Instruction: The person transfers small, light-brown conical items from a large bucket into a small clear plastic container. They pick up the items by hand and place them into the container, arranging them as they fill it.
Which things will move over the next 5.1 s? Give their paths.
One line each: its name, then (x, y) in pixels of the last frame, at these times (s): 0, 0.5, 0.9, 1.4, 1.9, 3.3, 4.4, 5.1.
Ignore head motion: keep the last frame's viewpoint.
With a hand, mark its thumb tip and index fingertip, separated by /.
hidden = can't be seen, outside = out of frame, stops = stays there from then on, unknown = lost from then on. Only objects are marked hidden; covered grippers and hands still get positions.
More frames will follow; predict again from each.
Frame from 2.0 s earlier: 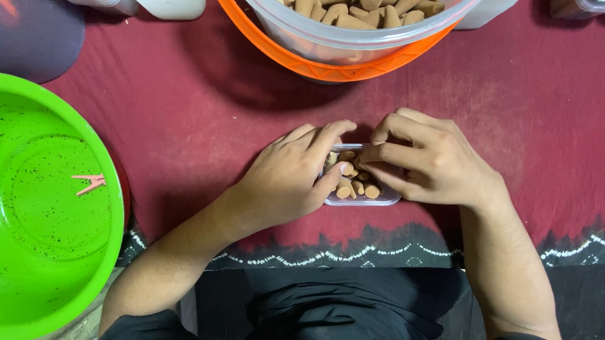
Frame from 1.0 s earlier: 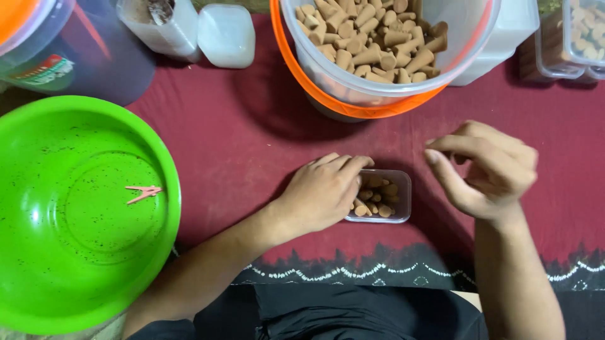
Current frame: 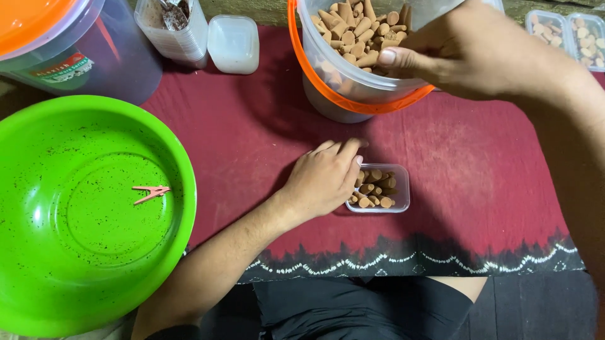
light-brown cone: hidden (461, 159) (402, 176) (388, 199) (380, 199) (390, 202) stops
left hand: (356, 160)/(360, 148) (374, 193)/(377, 163) (364, 188)/(375, 161) (372, 168)/(379, 159) (372, 162)/(376, 158) (370, 159)/(371, 147) (437, 67)/(455, 61) (437, 70)/(456, 40)
right hand: (381, 63)/(441, 71) (460, 175)/(463, 170) (418, 184)/(414, 177) (395, 193)/(390, 180) (385, 196)/(381, 182) (420, 142)/(418, 143) (428, 135)/(424, 137) (424, 148)/(420, 140)

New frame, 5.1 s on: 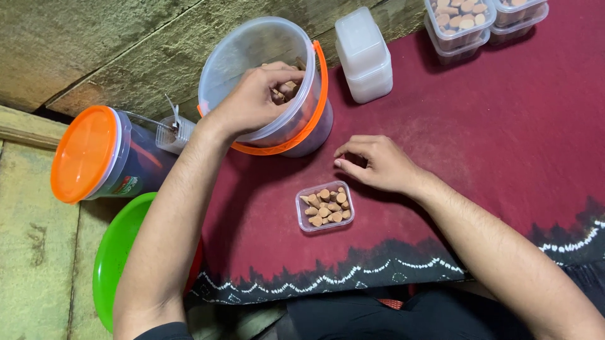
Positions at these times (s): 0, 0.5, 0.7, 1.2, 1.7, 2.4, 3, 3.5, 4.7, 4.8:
light-brown cone: hidden hidden hidden (273, 67) (317, 176) (327, 181) (302, 179) (294, 178) (337, 192) (338, 192)
left hand: (305, 106)/(311, 79) (302, 101)/(318, 91) (306, 104)/(314, 103) (270, 74)/(270, 60) (307, 179)/(308, 168) (300, 177)/(300, 171) (289, 177)/(290, 171) (272, 174)/(288, 166) (297, 201)/(292, 206) (300, 202)/(295, 209)
right hand: (340, 163)/(335, 157) (338, 161)/(336, 156) (338, 161)/(337, 158) (342, 157)/(341, 153) (329, 193)/(323, 167) (324, 182)/(325, 171) (331, 180)/(332, 179) (319, 194)/(317, 184) (324, 192)/(327, 184) (323, 192)/(327, 184)

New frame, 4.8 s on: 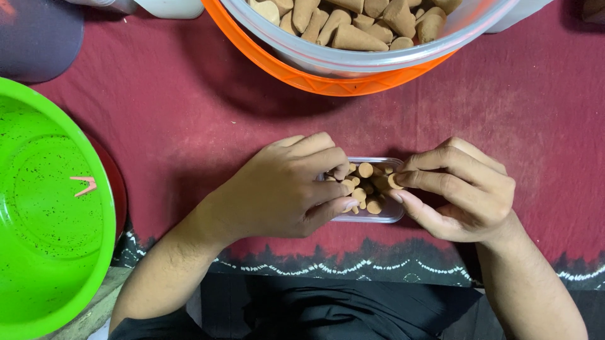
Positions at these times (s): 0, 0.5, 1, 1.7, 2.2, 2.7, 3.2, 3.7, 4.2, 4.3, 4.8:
light-brown cone: (394, 181) (388, 192) (377, 197) stops
light-brown cone: hidden hidden hidden hidden hidden hidden hidden hidden outside (550, 206) (429, 176)
light-brown cone: hidden hidden hidden hidden hidden hidden hidden hidden hidden (563, 179) (436, 162)
left hand: (352, 198)/(331, 197) (353, 206)/(340, 193) (343, 194)/(336, 195) (355, 188)/(345, 183) (462, 153)/(460, 148) outside outside outside unknown
right hand: (390, 188)/(401, 177) (390, 200)/(395, 194) (384, 206)/(389, 201) (422, 170)/(413, 165) (435, 137)/(426, 134) (451, 147)/(444, 144) (429, 154)/(418, 143) (432, 149)/(424, 140) (446, 158)/(433, 154) (449, 183)/(441, 160) (416, 174)/(419, 146)

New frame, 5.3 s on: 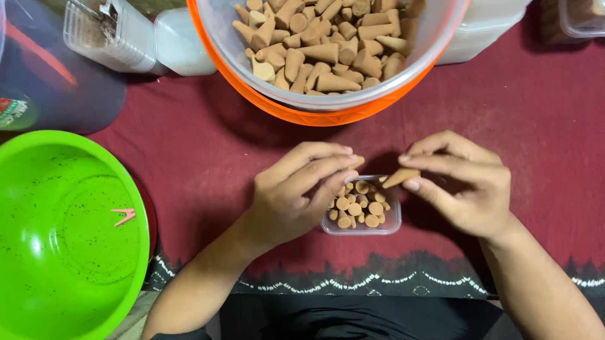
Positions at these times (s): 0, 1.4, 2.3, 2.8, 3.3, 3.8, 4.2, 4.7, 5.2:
light-brown cone: (401, 177) (369, 198) (367, 203) hidden hidden hidden hidden hidden hidden
light-brown cone: (357, 161) hidden (337, 170) (312, 157) (315, 160) (344, 186) (370, 202) (405, 194) (387, 203)
left hand: (347, 167)/(357, 159) (353, 178)/(356, 170) (342, 169)/(341, 162) (322, 153)/(320, 149) (325, 156)/(323, 151) (352, 191)/(346, 180) (369, 225)/(356, 208) (349, 188)/(349, 189) (345, 184)/(346, 185)
right hand: (405, 178)/(404, 158) (377, 207)/(374, 199) (370, 210)/(377, 203) (333, 221)/(337, 211) (335, 230)/(337, 221) (383, 196)/(400, 179) (371, 214)/(385, 194) (407, 191)/(416, 188) (393, 209)/(398, 198)

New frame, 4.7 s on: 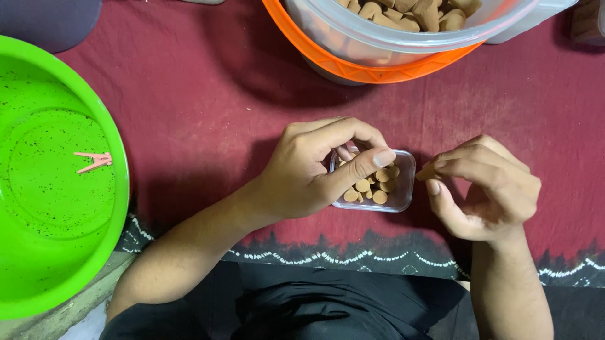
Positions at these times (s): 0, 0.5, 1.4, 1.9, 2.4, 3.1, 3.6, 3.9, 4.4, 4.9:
light-brown cone: (426, 172) (406, 179) (358, 189) hidden hidden hidden hidden hidden hidden hidden
left hand: (387, 155)/(382, 158) (382, 151)/(379, 154) (378, 146)/(373, 149) (379, 147)/(373, 150) (379, 146)/(372, 151) (374, 137)/(370, 135) outside outside outside (486, 168)/(503, 173)
right hand: (429, 170)/(440, 167) (412, 187)/(419, 176) (359, 195)/(361, 192) (341, 199)/(346, 186) (350, 204)/(352, 179) (449, 144)/(440, 117) (454, 140)/(451, 118) (450, 142)/(450, 118) (448, 147)/(449, 125) (470, 195)/(510, 143)

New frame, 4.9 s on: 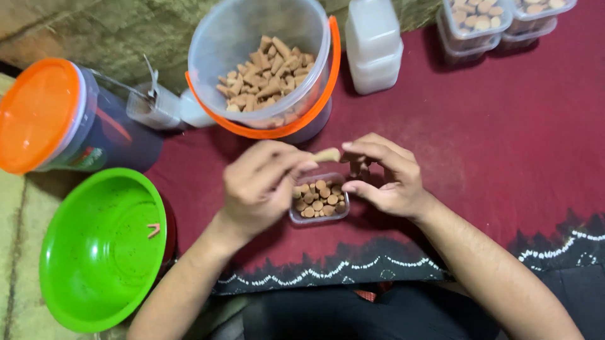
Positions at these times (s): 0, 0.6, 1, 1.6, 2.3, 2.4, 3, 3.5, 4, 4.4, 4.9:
pale tan cone: (324, 156) (310, 177) (306, 185) (304, 185) hidden hidden hidden hidden hidden hidden hidden
light-brown cone: hidden hidden hidden hidden hidden hidden hidden hidden hidden (285, 113) (313, 155)
left hand: (311, 159)/(315, 158) (292, 153)/(294, 172) (288, 160)/(299, 163) (294, 161)/(303, 164) (275, 139)/(275, 137) (254, 93)/(259, 93) (308, 88)/(316, 79) (317, 99)/(317, 86) (308, 69)/(312, 65) (284, 112)/(291, 113) (308, 156)/(315, 148)
right hand: (339, 181)/(344, 143) (313, 181)/(313, 177) (309, 194)/(312, 184) (310, 210)/(304, 186) (339, 158)/(335, 137) (339, 161)/(336, 140) (340, 167)/(336, 148) (341, 170)/(333, 154) (341, 170)/(335, 154) (340, 168)/(331, 150) (334, 172)/(329, 151)

